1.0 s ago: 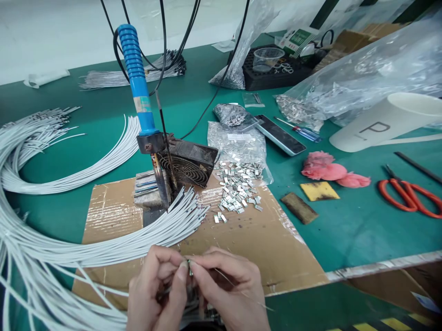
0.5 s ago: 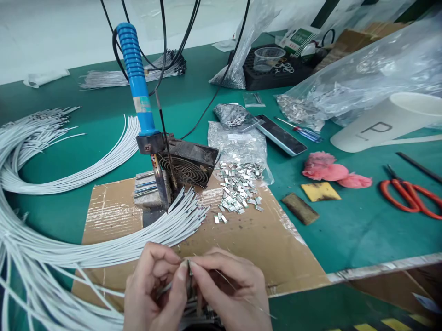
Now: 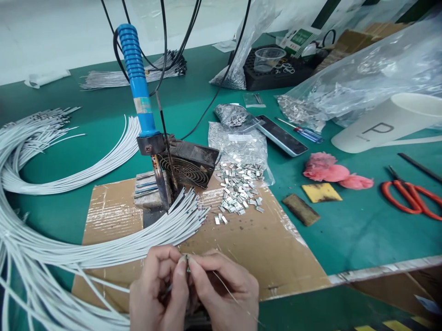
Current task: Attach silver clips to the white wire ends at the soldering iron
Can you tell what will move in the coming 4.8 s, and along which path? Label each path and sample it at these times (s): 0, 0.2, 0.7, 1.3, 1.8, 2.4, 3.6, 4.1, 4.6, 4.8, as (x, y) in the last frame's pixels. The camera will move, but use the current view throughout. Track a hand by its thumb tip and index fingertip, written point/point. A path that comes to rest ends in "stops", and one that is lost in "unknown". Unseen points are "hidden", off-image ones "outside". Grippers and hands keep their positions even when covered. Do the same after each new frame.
white cable: (167, 287) (165, 284) (162, 278) (158, 279) (162, 276) (160, 274) (149, 237) stops
small silver connector clip: (188, 265) (188, 259) (200, 254) (189, 259) (194, 251) (187, 252) (173, 216) stops
thin solder wire: (225, 287) (226, 279) (240, 266) (231, 274) (235, 267) (228, 263) (206, 242) stops
left hand: (180, 253)/(180, 261) (184, 252)/(180, 266) (193, 254)/(178, 264) (190, 250)/(175, 262) (190, 254)/(178, 262) (189, 257)/(180, 263) (170, 218)/(164, 227) stops
right hand: (188, 259)/(183, 267) (191, 261)/(180, 264) (198, 248)/(195, 254) (190, 257)/(182, 253) (195, 246)/(192, 253) (191, 247)/(184, 249) (191, 224)/(192, 240) (189, 221)/(190, 236) stops

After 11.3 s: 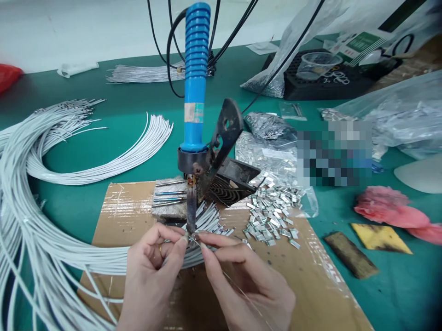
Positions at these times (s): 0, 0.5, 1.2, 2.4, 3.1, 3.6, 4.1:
white cable: (166, 259) (167, 259) (166, 260) (166, 258) (166, 259) (176, 299) (190, 320)
small silver connector clip: (194, 238) (194, 237) (194, 238) (193, 236) (193, 237) (209, 275) hidden
thin solder wire: (233, 284) (233, 283) (236, 284) (233, 286) (234, 286) (297, 319) outside
left hand: (185, 235)/(182, 248) (189, 236)/(182, 247) (195, 237)/(183, 249) (191, 236)/(181, 246) (195, 236)/(182, 245) (193, 274)/(194, 286) (185, 319)/(194, 312)
right hand: (205, 249)/(206, 265) (206, 248)/(207, 265) (207, 247)/(210, 266) (205, 248)/(208, 266) (206, 248)/(208, 268) (263, 268)/(258, 275) outside

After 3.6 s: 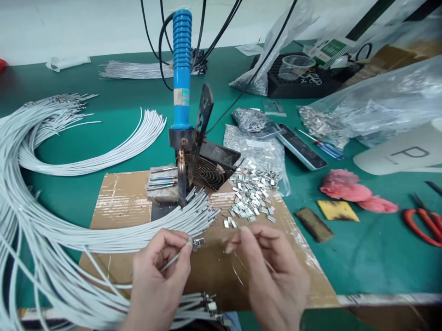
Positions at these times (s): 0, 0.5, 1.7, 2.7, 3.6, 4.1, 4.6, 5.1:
white cable: (170, 263) (182, 282) (188, 285) (192, 295) (195, 294) (187, 301) (186, 297) (184, 291)
thin solder wire: (266, 263) outside outside outside outside outside outside outside
left hand: (185, 243)/(186, 252) (179, 282)/(186, 275) (174, 287)/(183, 292) (182, 305)/(190, 307) (184, 298)/(188, 305) (183, 295)/(186, 304) (182, 294)/(186, 302) (181, 289)/(185, 294)
right hand: (242, 230)/(239, 236) outside/(288, 310) outside (212, 294)/(220, 315) (215, 291)/(218, 313) (221, 289)/(217, 298) (221, 297)/(213, 296) (221, 302)/(210, 307)

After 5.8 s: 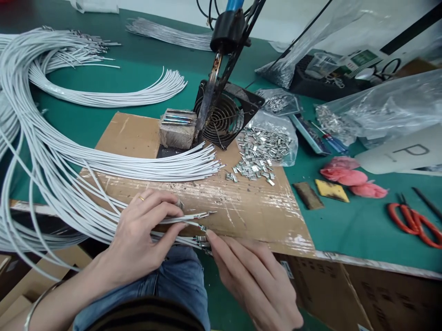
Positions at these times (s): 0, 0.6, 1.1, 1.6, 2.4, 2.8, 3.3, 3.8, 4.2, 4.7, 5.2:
white cable: (182, 218) (182, 214) (184, 215) (185, 215) (188, 217) (187, 217) (187, 218) (189, 214) (174, 212) stops
thin solder wire: (239, 261) (236, 253) (235, 253) (238, 255) (238, 261) (244, 270) (244, 276) (263, 273) (239, 205) (225, 179) (229, 170)
white cable with silver connector: hidden hidden hidden (182, 243) (185, 242) (188, 245) (189, 245) (193, 240) (168, 185) (167, 156) (167, 154)
left hand: (179, 217)/(183, 219) (176, 213)/(182, 211) (170, 235)/(178, 237) (169, 234)/(177, 237) (168, 232)/(176, 236) (168, 232)/(175, 237) (169, 232)/(176, 237) (172, 237)/(186, 233) (188, 176)/(178, 192) (187, 147)/(181, 163) (189, 144)/(183, 157)
right hand: (223, 252)/(209, 232) (216, 248)/(206, 243) (216, 247)/(206, 241) (215, 243)/(214, 251) (213, 240)/(214, 250) (221, 253)/(217, 254) (219, 253)/(217, 262) (229, 244)/(229, 262) (207, 179)/(202, 195) (221, 151)/(200, 166) (201, 147)/(196, 167)

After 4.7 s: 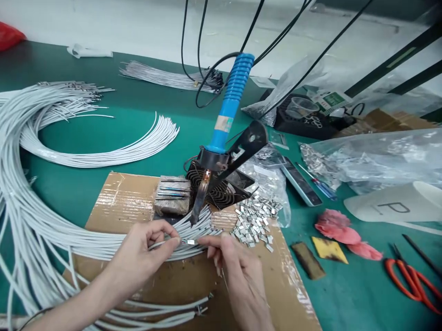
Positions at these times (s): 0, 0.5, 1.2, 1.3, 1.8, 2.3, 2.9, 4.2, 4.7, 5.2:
thin solder wire: (224, 278) (228, 267) (233, 267) (233, 266) (234, 264) (233, 263) (230, 261) (232, 262) (232, 262) (229, 259)
left hand: (183, 235)/(177, 249) (185, 229)/(179, 242) (188, 222)/(182, 238) (188, 221)/(182, 237) (188, 221)/(185, 236) (187, 222)/(183, 236) (186, 222)/(184, 234) stops
right hand: (217, 237)/(197, 247) (197, 231)/(193, 252) (198, 224)/(193, 246) stops

